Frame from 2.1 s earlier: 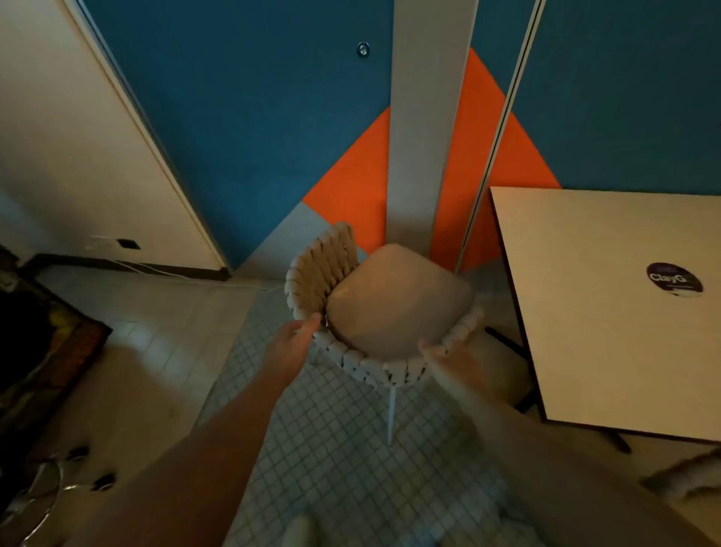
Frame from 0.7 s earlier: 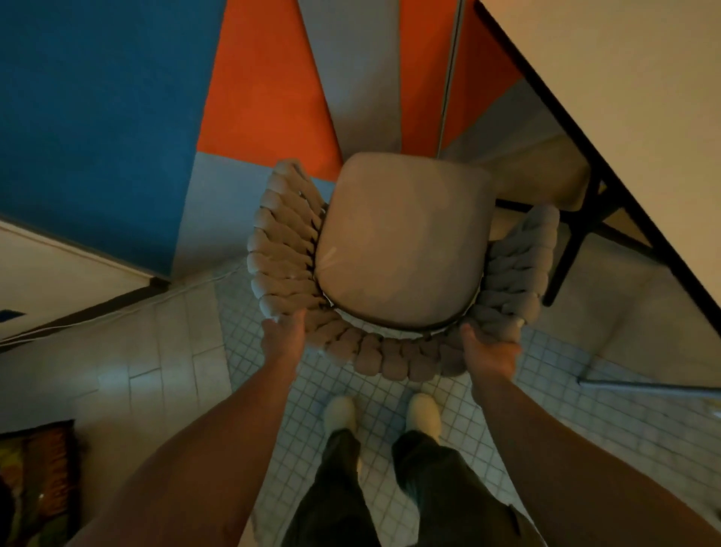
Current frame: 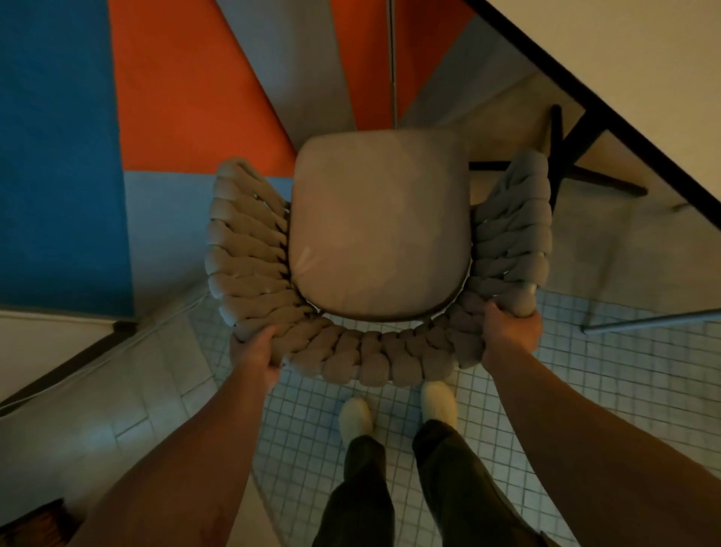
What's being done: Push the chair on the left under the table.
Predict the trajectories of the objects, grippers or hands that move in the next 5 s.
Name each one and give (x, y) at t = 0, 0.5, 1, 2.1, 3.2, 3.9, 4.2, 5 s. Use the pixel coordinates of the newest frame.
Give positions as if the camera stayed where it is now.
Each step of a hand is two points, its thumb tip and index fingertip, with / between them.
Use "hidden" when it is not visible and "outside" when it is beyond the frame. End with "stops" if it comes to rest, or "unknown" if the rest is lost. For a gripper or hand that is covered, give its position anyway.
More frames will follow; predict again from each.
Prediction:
gray woven-back chair: (380, 257) (383, 257) (407, 259) (408, 254) (411, 247) (407, 253) (406, 255) (388, 236)
left hand: (283, 324)/(262, 318) (281, 321)/(261, 307) (295, 298)/(281, 281) (294, 287)/(278, 276) (295, 262)/(294, 237) (295, 246)/(292, 229) (291, 248)/(286, 231) (285, 227)/(287, 201)
right hand: (488, 299)/(509, 303) (494, 313)/(511, 313) (506, 339)/(529, 342) (500, 334)/(521, 353) (479, 358)/(497, 373) (462, 363)/(472, 386) (458, 359)/(463, 381) (418, 355)/(420, 372)

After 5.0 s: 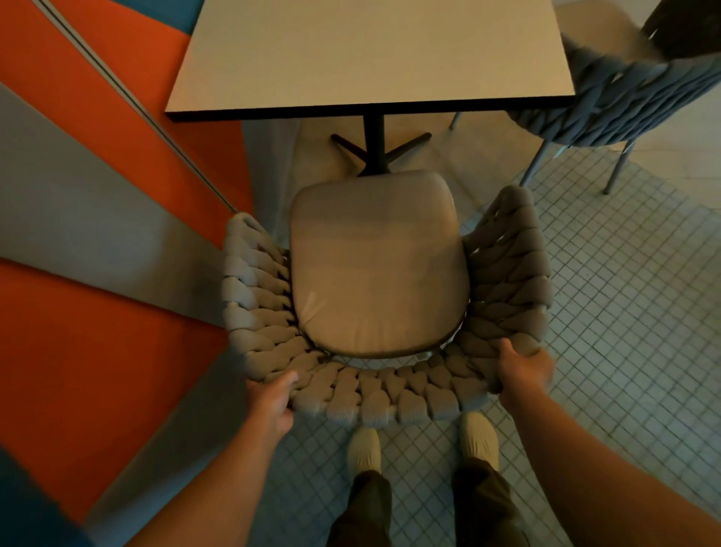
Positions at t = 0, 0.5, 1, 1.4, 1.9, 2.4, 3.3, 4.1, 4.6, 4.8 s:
gray woven-back chair: (381, 293) (383, 301) (383, 307) (385, 315) (385, 316) (386, 314) (382, 313) (375, 306) stops
left hand: (303, 375)/(276, 358) (284, 369)/(254, 351) (286, 380)/(263, 360) (289, 393)/(265, 371) (289, 392)/(263, 372) (291, 389)/(259, 374) (280, 394)/(250, 377) (271, 384)/(244, 369) (268, 400)/(241, 384) (291, 438)/(284, 414)
right hand: (500, 336)/(514, 344) (483, 363)/(497, 372) (494, 367)/(521, 366) (496, 376)/(525, 374) (494, 380)/(523, 379) (495, 377)/(525, 382) (489, 385)/(521, 386) (476, 374)/(508, 373) (474, 392)/(498, 392) (474, 422)/(483, 412)

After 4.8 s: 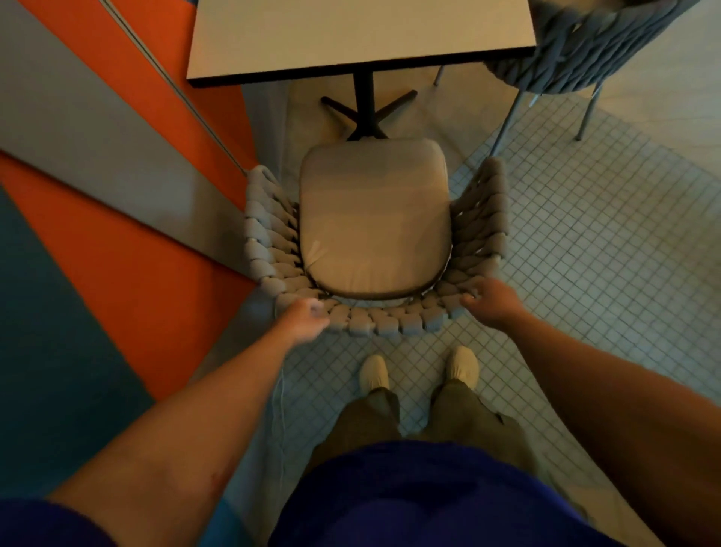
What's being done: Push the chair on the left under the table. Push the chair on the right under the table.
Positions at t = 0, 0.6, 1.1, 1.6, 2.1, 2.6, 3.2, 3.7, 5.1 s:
gray woven-back chair: (580, 32) (580, 32) (580, 32) (580, 32) (580, 32) (580, 32) (580, 32) (584, 6) (580, 27)
left hand: (330, 322)/(321, 311) (427, 294)/(420, 280) (596, 330)/(574, 313) (707, 288)/(676, 276) outside/(706, 162) outside (720, 3)/(684, 20) outside/(575, 12) (595, 34)/(569, 40)
right hand: (461, 296)/(467, 293) (504, 306)/(519, 297) (680, 342)/(683, 329) outside outside outside outside outside outside

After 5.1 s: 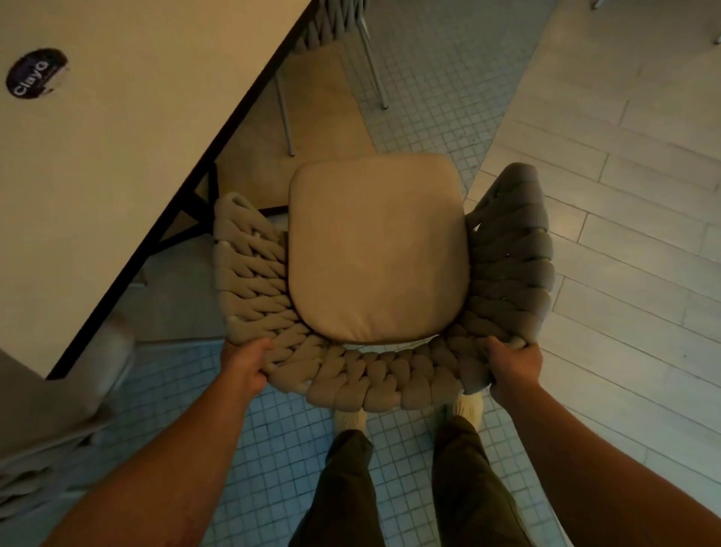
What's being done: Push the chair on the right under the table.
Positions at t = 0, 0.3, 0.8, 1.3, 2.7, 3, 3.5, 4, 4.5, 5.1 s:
left hand: (275, 347)/(265, 327) (287, 355)/(274, 335) (304, 361)/(290, 344) (331, 364)/(307, 358) (346, 388)/(336, 376) (362, 392)/(350, 383) (388, 384)/(370, 382) (387, 368)/(369, 379) (386, 367)/(378, 372) (411, 387)/(389, 388)
right hand: (485, 338)/(506, 334) (493, 326)/(515, 320) (508, 314)/(528, 305) (511, 295)/(530, 294) (517, 291)/(529, 277) (521, 277)/(530, 262) (521, 245)/(526, 230) (519, 247)/(525, 233) (516, 237)/(522, 230) (519, 237)/(524, 224)

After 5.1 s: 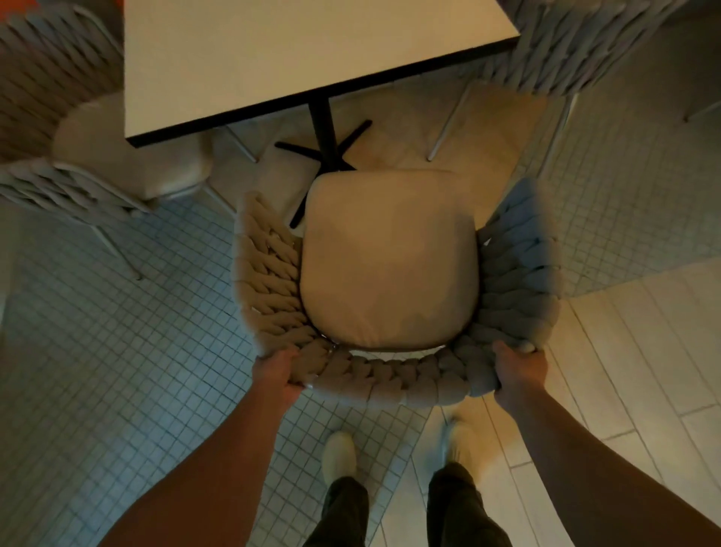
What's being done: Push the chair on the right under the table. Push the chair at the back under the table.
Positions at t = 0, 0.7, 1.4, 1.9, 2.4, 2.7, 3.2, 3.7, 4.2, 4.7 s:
gray woven-back chair: (391, 288) (396, 289) (398, 293) (393, 290) (393, 290) (393, 290) (392, 286) (392, 282) (373, 272) (373, 272)
left hand: (300, 357)/(291, 346) (345, 380)/(335, 366) (347, 380)/(341, 368) (334, 380)/(329, 369) (337, 377)/(330, 370) (337, 380)/(327, 369) (338, 380)/(335, 372) (365, 411)/(344, 397) (431, 456)/(413, 417) (544, 410)/(535, 382)
right hand: (492, 343)/(512, 340) (520, 314)/(532, 300) (518, 316)/(532, 302) (512, 318)/(525, 302) (512, 317)/(525, 302) (510, 320)/(523, 304) (511, 320)/(521, 304) (523, 337)/(535, 328) (549, 400)/(542, 364) (679, 422)/(671, 392)

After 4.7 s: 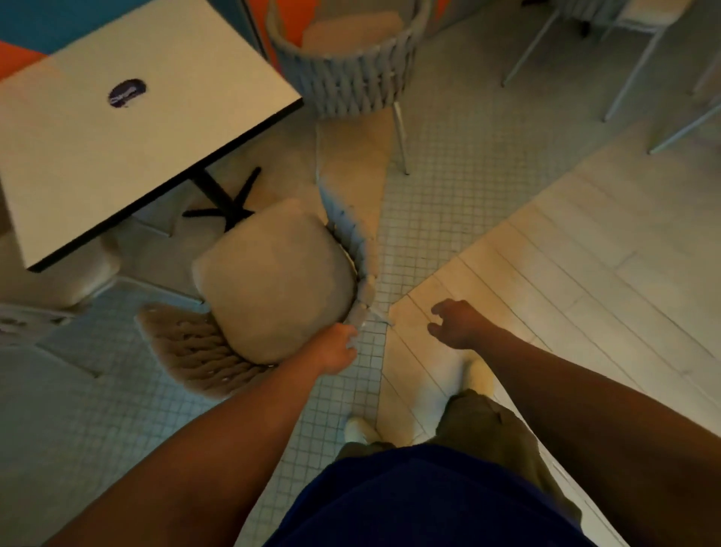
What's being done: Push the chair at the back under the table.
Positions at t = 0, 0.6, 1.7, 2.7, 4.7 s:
gray woven-back chair: (351, 54) (351, 54) (351, 54) (354, 50) (352, 76)
left hand: (354, 347)/(357, 331) (493, 284)/(483, 273) (442, 106)/(432, 111) (316, 13)/(312, 19) (304, 65)/(294, 79)
right hand: (427, 322)/(434, 305) (546, 268)/(544, 255) (477, 76)/(472, 77) (393, 4)/(416, 26) (406, 20)/(411, 22)

